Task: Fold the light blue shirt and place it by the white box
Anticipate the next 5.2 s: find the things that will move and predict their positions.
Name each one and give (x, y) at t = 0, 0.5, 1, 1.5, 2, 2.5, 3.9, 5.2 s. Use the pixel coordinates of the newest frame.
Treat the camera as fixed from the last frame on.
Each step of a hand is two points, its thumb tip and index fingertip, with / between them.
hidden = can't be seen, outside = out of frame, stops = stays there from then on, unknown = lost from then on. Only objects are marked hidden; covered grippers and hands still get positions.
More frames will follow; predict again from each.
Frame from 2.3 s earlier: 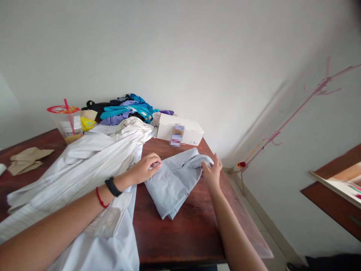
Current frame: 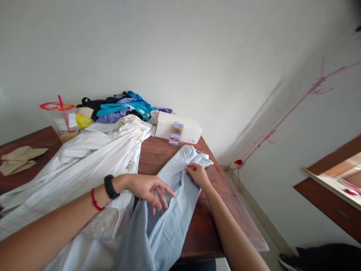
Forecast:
light blue shirt: (169, 211) (169, 204) (163, 207) (165, 206) (164, 208) (165, 209) stops
left hand: (160, 213)/(176, 200) outside (182, 195)/(178, 192) (176, 210)/(179, 196) (175, 204)/(179, 196) (175, 203)/(179, 196) (175, 203)/(179, 196) (171, 198)/(176, 191)
right hand: (186, 168)/(186, 168) (182, 167)/(187, 167) (191, 170)/(189, 160) (190, 170)/(192, 173) stops

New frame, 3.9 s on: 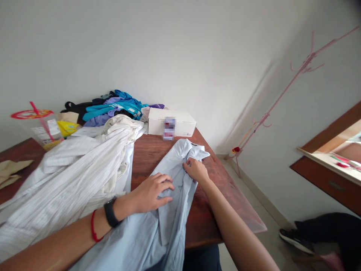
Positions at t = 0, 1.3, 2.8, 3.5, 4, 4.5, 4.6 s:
left hand: (170, 199)/(174, 191) (167, 194)/(172, 187) stops

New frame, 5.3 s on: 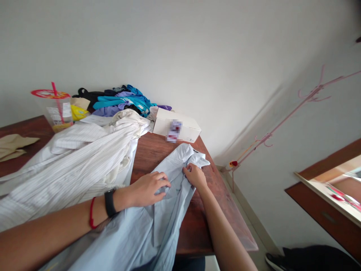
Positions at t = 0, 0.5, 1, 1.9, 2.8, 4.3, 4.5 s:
light blue shirt: (159, 209) (159, 208) (160, 209) (157, 207) (156, 206) (178, 229) (179, 227)
left hand: (164, 193)/(171, 188) (164, 194)/(170, 189) (164, 193)/(171, 188) (165, 193)/(172, 187) (165, 192)/(173, 187) (158, 205)/(152, 207) (131, 226)/(120, 226)
right hand: (185, 168)/(187, 171) (185, 168)/(187, 171) (185, 168)/(187, 171) (185, 168)/(187, 170) (185, 168)/(186, 170) (200, 188)/(197, 187) (215, 196)/(210, 195)

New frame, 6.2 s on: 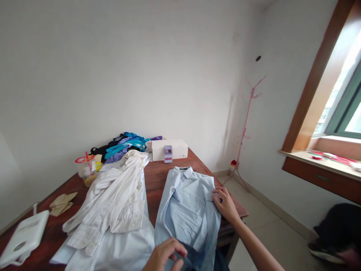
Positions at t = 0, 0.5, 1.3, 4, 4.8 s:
left hand: (183, 265)/(187, 259) (187, 234)/(189, 210) (160, 174)/(157, 180) (158, 187)/(167, 178) unknown
right hand: (213, 195)/(212, 194) (202, 202)/(190, 194) (197, 192)/(195, 192) (263, 168)/(262, 169) (193, 197)/(198, 201)

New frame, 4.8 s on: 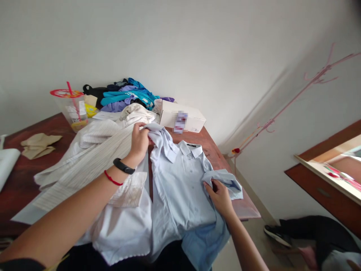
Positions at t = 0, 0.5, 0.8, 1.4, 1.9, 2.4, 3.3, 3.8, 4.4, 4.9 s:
right hand: (204, 182)/(207, 187) (204, 182)/(205, 185) (205, 181)/(205, 185) (208, 171)/(207, 175) (167, 184)/(163, 172) (205, 178)/(208, 164) (204, 167)/(201, 162) (204, 169)/(201, 167) (207, 164)/(209, 167) (231, 155)/(234, 159)

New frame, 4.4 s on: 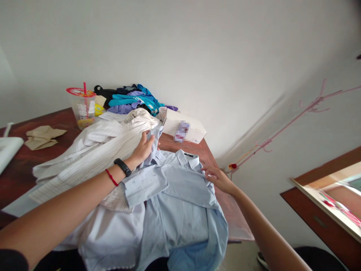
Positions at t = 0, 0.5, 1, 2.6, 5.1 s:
light blue shirt: (179, 208) (181, 207) (182, 206) hidden (185, 217)
left hand: (156, 135)/(153, 134) (155, 135)/(152, 133) (158, 138)/(152, 125) unknown
right hand: (205, 177)/(207, 180) (229, 171)/(231, 175) (227, 178)/(225, 181) (199, 161)/(195, 167) (191, 176)/(185, 171)

